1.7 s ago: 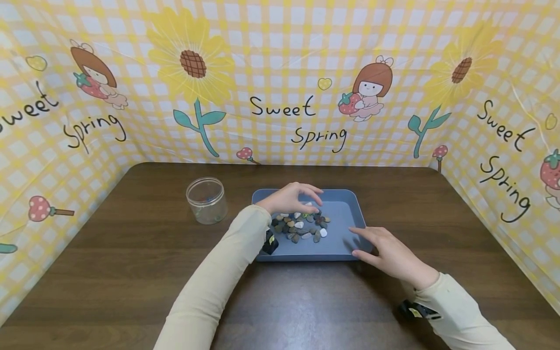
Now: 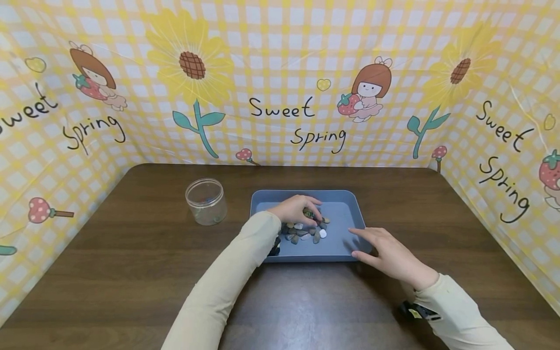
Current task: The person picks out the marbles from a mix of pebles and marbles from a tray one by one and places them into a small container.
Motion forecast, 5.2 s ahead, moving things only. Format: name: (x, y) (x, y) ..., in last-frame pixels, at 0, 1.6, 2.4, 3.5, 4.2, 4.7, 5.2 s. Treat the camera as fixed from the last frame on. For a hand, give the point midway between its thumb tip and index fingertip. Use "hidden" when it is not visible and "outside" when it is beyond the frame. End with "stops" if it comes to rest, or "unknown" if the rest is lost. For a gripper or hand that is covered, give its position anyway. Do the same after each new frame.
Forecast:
red marble: (318, 224) (317, 219) (311, 209) (290, 199) (274, 191) (252, 187) (235, 183)
left hand: (309, 222) (306, 219) (300, 210) (280, 199) (264, 193) (242, 189) (225, 185)

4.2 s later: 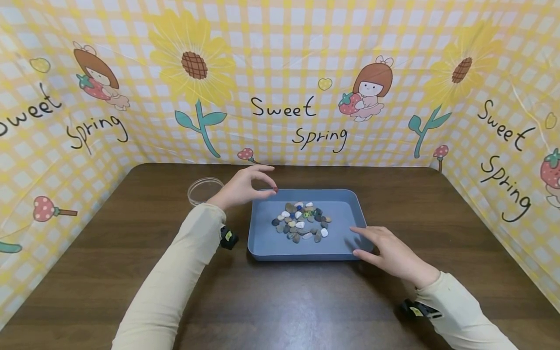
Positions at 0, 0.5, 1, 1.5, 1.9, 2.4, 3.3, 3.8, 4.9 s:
red marble: (276, 190) (254, 186) (237, 182) (218, 182) (212, 183) (209, 184) hidden hidden hidden
left hand: (266, 192) (243, 188) (227, 184) (210, 183) (204, 184) (199, 186) (215, 176) (245, 176) (297, 197)

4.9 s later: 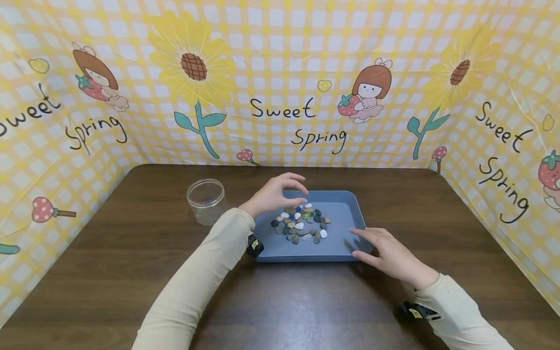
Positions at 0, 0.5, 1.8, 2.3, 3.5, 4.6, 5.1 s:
clear greenish marble: (322, 221) (322, 221) (322, 221) (322, 221) (323, 220) (319, 207) (315, 201)
left hand: (296, 198) (306, 204) (315, 215) (316, 218) (312, 221) (309, 208) (304, 202)

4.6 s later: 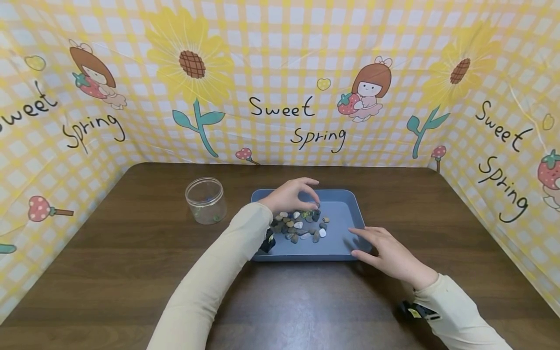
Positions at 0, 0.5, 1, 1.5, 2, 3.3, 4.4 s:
clear greenish marble: (318, 206) (314, 200) (310, 195) (302, 191) (288, 187) (247, 180) (217, 180)
left hand: (308, 207) (304, 201) (299, 197) (291, 192) (277, 188) (238, 182) (207, 181)

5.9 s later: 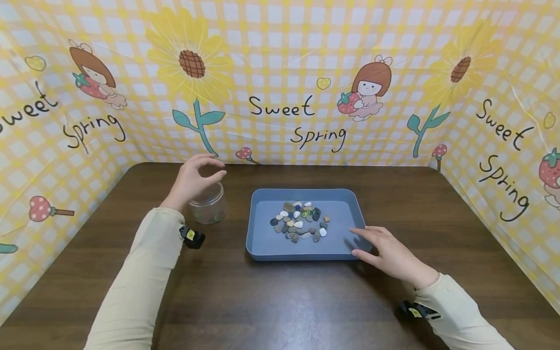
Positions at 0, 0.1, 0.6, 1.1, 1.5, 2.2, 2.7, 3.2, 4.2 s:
left hand: (216, 170) (221, 169) (254, 169) (275, 177) (283, 187) (286, 195) (287, 205) (288, 210) (283, 214)

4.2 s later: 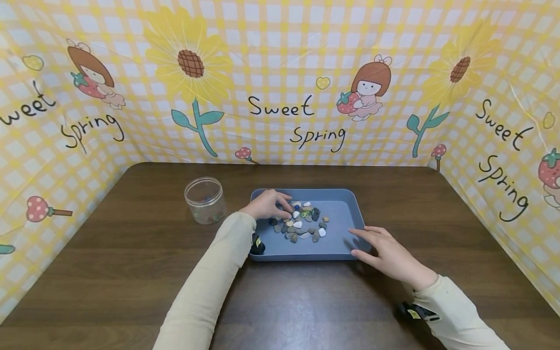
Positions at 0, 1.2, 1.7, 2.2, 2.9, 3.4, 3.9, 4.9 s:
blue marble: (291, 215) (293, 213) (294, 206) (293, 198) (291, 192) (286, 188) (276, 185) (251, 181)
left hand: (282, 214) (283, 212) (284, 207) (283, 199) (281, 193) (277, 189) (265, 185) (241, 182)

